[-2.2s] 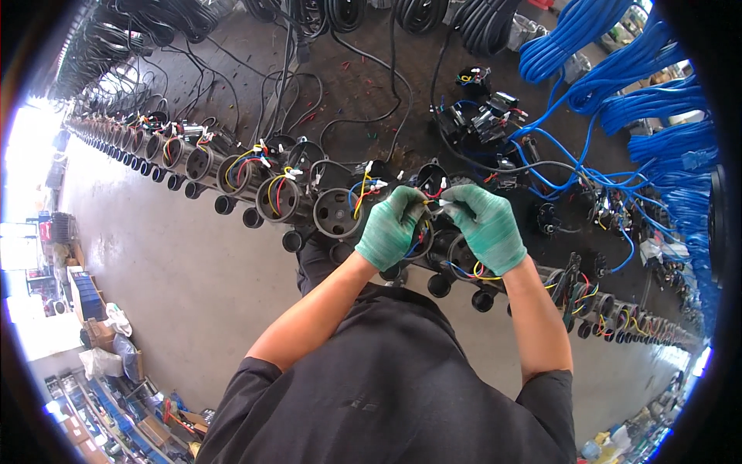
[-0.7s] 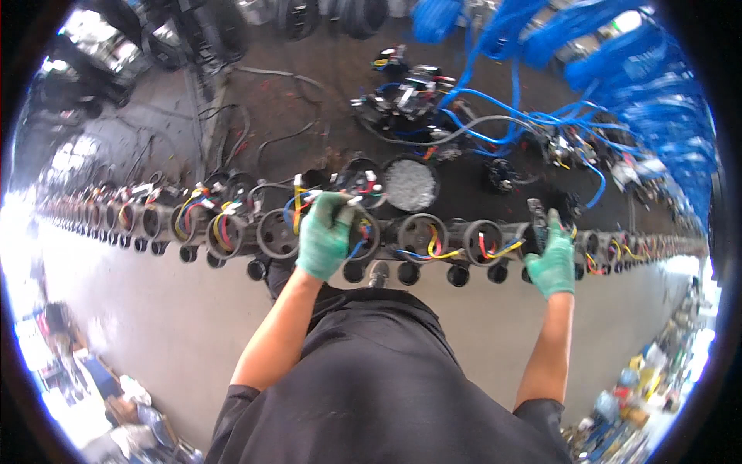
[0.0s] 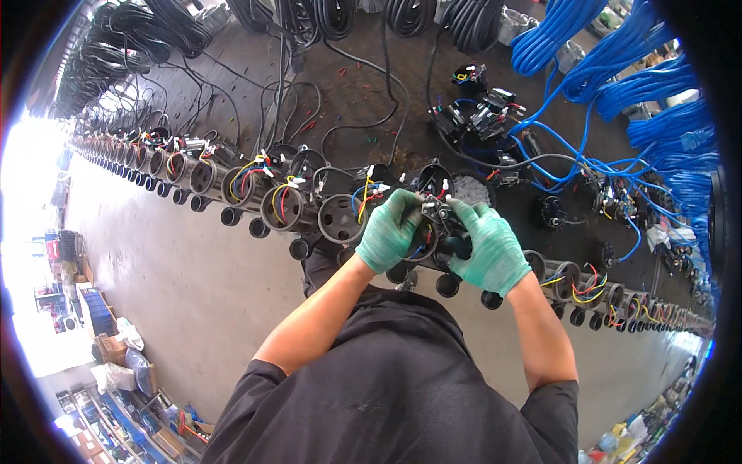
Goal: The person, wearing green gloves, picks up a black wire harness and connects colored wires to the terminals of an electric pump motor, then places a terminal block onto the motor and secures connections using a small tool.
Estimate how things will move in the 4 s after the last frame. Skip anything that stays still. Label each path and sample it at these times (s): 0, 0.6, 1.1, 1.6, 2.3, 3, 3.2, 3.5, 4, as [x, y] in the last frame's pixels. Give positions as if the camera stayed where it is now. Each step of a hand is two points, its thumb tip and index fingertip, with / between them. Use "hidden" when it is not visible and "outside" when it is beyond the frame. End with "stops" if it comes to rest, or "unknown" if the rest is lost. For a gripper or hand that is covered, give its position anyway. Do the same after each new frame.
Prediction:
green-handled crimping pliers: [448, 227] [445, 227] [446, 227] [523, 255] [526, 268] stops
colored motor lead wires: [422, 235] [425, 237] [427, 237] [421, 239] [420, 224] [405, 230] [415, 223] [418, 224] [418, 232]
white crimp cap: [428, 205] [428, 208] [424, 210] [420, 212] [403, 218] [395, 227] [390, 219] hidden hidden
left hand: [423, 210]/[422, 203] [423, 212]/[422, 205] [424, 211]/[424, 202] [420, 219]/[422, 208] [408, 223]/[409, 211] [400, 234]/[402, 220] [400, 222]/[397, 213] [415, 207]/[413, 200] [415, 200]/[421, 188]
right hand: [460, 253]/[455, 201] [454, 253]/[452, 214] [458, 252]/[454, 204] [525, 277]/[534, 232] [437, 223]/[431, 208] [415, 220]/[411, 211] [440, 202]/[443, 200] [429, 218]/[429, 214] [429, 202]/[422, 192]

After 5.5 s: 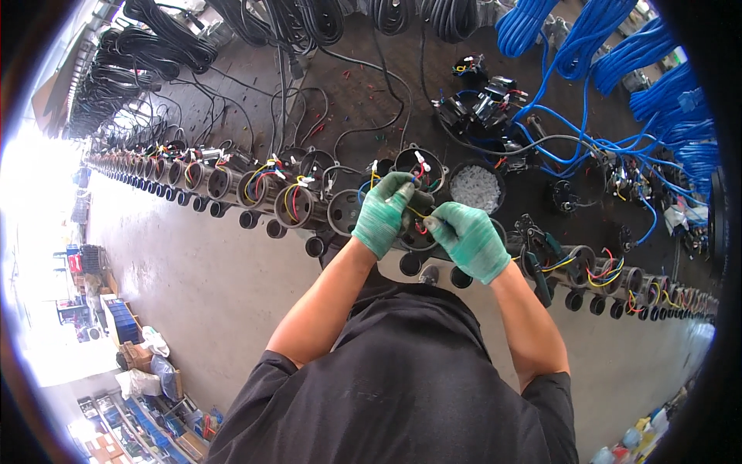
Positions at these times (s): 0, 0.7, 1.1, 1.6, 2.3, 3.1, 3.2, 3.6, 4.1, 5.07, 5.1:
left hand: [410, 184]/[416, 181] [429, 197]/[433, 193] [431, 199]/[434, 191] [428, 201]/[431, 195] stops
right hand: [432, 225]/[434, 217] [470, 222]/[466, 214] [450, 190]/[450, 186] [443, 197]/[445, 196] [446, 208]/[438, 196] [441, 208]/[441, 204] [437, 204]/[437, 210] [448, 205]/[439, 195] [450, 176]/[451, 178] [495, 192]/[495, 188] [494, 193]/[493, 187]

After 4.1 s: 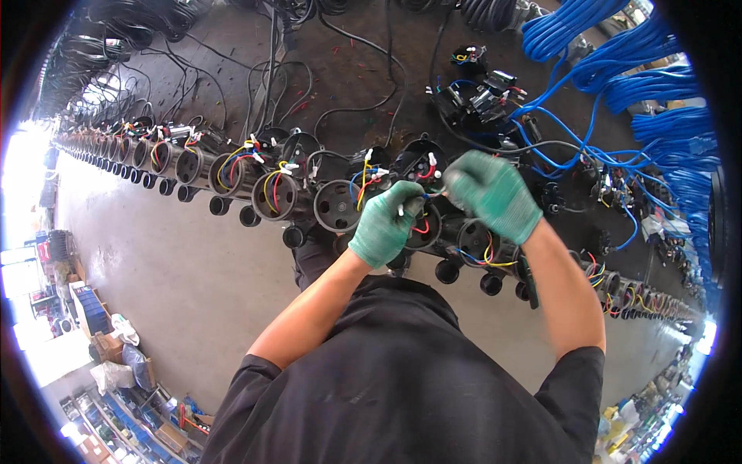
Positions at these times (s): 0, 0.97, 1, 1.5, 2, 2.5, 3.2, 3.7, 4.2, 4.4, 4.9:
green-handled crimping pliers: [527, 276] [527, 276] [527, 276] [527, 276] [527, 276] [527, 276] [527, 276] [535, 255] [458, 227] [454, 224] [444, 223]
white crimp cap: hidden hidden hidden hidden [485, 173] [445, 190] [429, 195] stops
right hand: [454, 174]/[454, 175] [486, 188]/[485, 183] [484, 189]/[483, 182] [484, 186]/[476, 184] [495, 180]/[480, 169] [447, 194]/[447, 184] [522, 212]/[527, 186] [533, 278]/[543, 223] [461, 244]/[457, 194] [458, 243]/[454, 192] [447, 242]/[448, 203]

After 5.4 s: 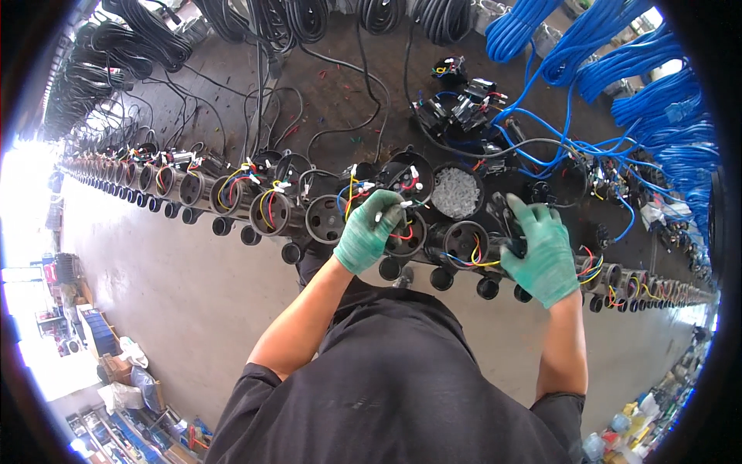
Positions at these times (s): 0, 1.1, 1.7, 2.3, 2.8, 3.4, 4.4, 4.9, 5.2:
green-handled crimping pliers: [508, 225] [521, 259] stops
colored motor lead wires: [405, 229] [404, 208] [401, 218] [417, 225] [420, 215] stops
white crimp cap: [406, 204] [394, 195] hidden hidden hidden hidden hidden hidden hidden
left hand: [402, 210]/[405, 205] [397, 198]/[388, 180] [404, 198]/[410, 184] [407, 203]/[412, 195] [410, 207]/[416, 197] [413, 218]/[417, 206] stops
right hand: [509, 250]/[514, 197] [433, 194]/[435, 190] [421, 197]/[427, 198] [435, 224]/[438, 216] [438, 206]/[435, 199] [432, 208]/[434, 206] [431, 210]/[428, 225] [435, 214]/[437, 215] [446, 188]/[449, 195]

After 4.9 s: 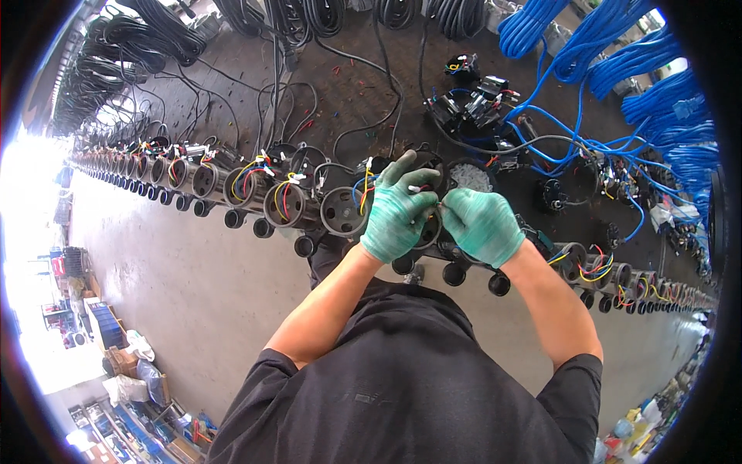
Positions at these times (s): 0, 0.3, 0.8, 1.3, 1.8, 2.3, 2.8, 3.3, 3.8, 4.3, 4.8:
green-handled crimping pliers: [533, 239] [533, 239] [533, 239] [533, 239] [533, 239] [533, 239] [533, 239] [533, 239] [533, 250] [517, 228] [449, 209]
white crimp cap: hidden hidden hidden hidden [444, 196] [438, 198] [432, 191] [422, 190] [427, 190] stops
left hand: [426, 208]/[434, 201] [426, 206]/[433, 198] [432, 204]/[434, 196] [434, 200]/[434, 194] [433, 201]/[433, 194] [431, 204]/[432, 193] [427, 193]/[428, 186] [422, 194]/[423, 188] stops
right hand: [448, 206]/[450, 207] [459, 181]/[462, 189] [480, 194]/[479, 190] [478, 180]/[472, 174] [449, 200]/[449, 192] [444, 197]/[455, 197] [430, 389]/[437, 361] [438, 398]/[431, 358] [530, 281]/[550, 229] [519, 249]/[525, 200] [462, 235]/[459, 185]

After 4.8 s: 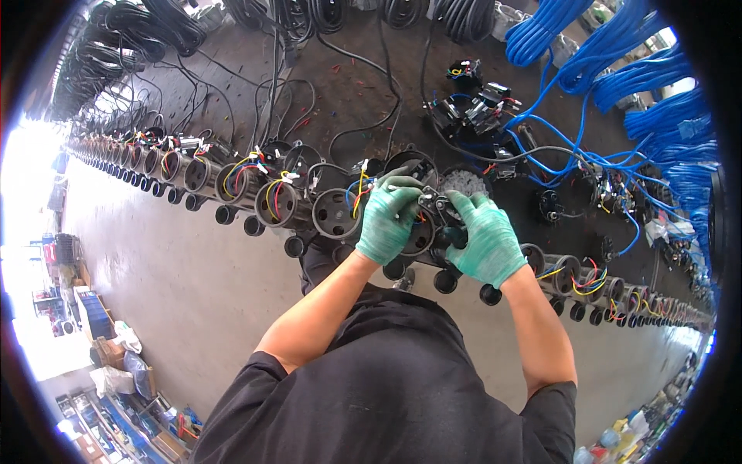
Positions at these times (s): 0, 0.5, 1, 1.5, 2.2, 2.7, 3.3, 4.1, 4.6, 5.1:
green-handled crimping pliers: [445, 218] [441, 214] [584, 230] [577, 269] [586, 286] stops
black pump cap with black cable: [547, 205] [547, 205] [547, 205] [547, 205] [575, 190] [506, 170] [345, 261] [349, 266] [337, 274] [490, 144]
colored motor lead wires: [420, 216] [421, 216] [405, 207] [415, 213] [418, 190] [417, 196] [416, 203] stops
white crimp cap: [425, 196] [414, 185] [403, 174] [412, 181] hidden hidden hidden hidden hidden hidden
pile of black pump caps and capacitors: [477, 111] [477, 111] [477, 111] [477, 111] [477, 111] [477, 111] [477, 111] [485, 99] [553, 134] [576, 141]
left hand: [417, 205]/[422, 195] [417, 203]/[423, 193] [403, 183]/[404, 179] [410, 191]/[409, 186] [410, 182]/[403, 157] [498, 196]/[480, 133] [300, 212]/[316, 228] [297, 210]/[316, 235] [288, 215]/[309, 237] [450, 70]/[470, 96]
right hand: [456, 244]/[456, 193] [458, 234]/[453, 191] [558, 246]/[584, 202] [565, 262]/[578, 236] [614, 122]/[611, 131] [636, 34]/[574, 35] [485, 198]/[484, 195] [451, 140]/[447, 102] [554, 147]/[555, 140] [494, 206]/[483, 201]

